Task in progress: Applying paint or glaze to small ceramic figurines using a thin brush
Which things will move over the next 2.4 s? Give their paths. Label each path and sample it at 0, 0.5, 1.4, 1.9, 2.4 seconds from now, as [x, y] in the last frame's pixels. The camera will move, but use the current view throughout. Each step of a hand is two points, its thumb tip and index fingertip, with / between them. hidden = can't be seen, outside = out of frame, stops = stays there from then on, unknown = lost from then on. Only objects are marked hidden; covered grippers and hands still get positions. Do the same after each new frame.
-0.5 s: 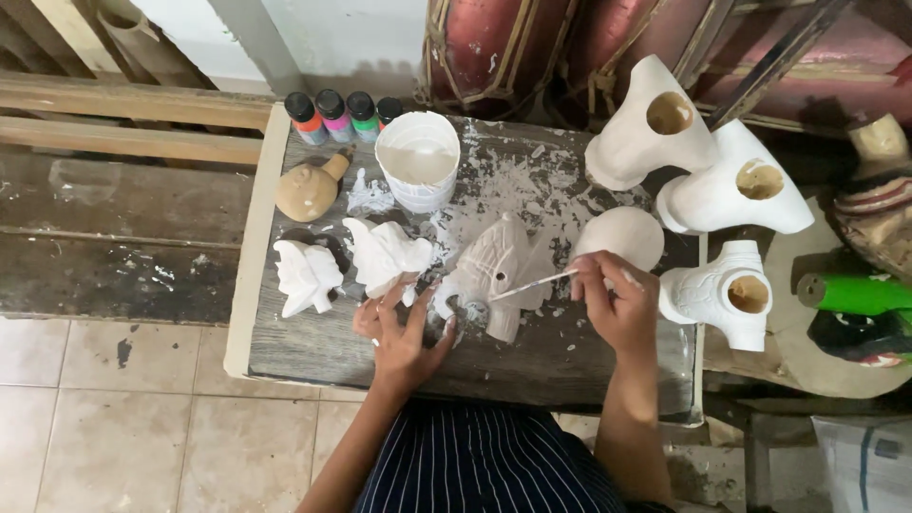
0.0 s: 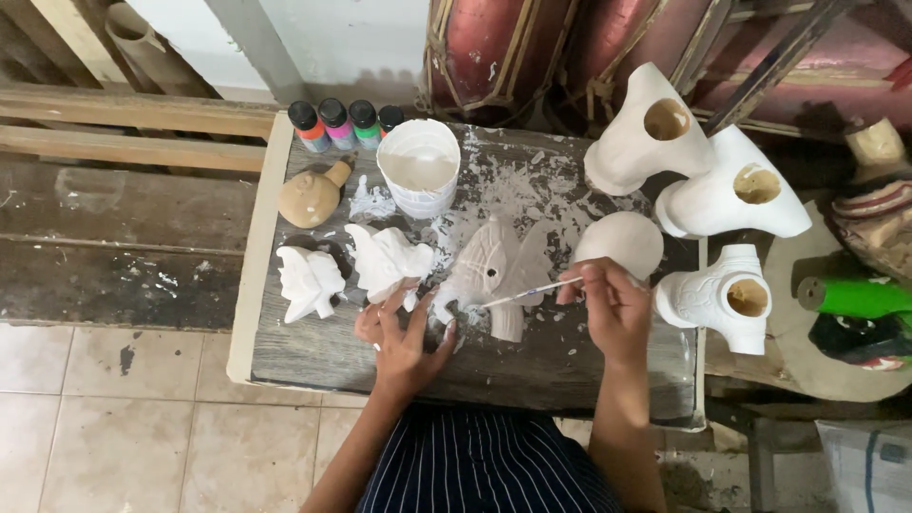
thin white paintbrush: [549, 286] [566, 243] [562, 248] [552, 257] [553, 236]
right hand: [586, 267]/[561, 280] [607, 247]/[580, 247] [587, 240]/[561, 249] [582, 246]/[557, 254] [591, 236]/[566, 240]

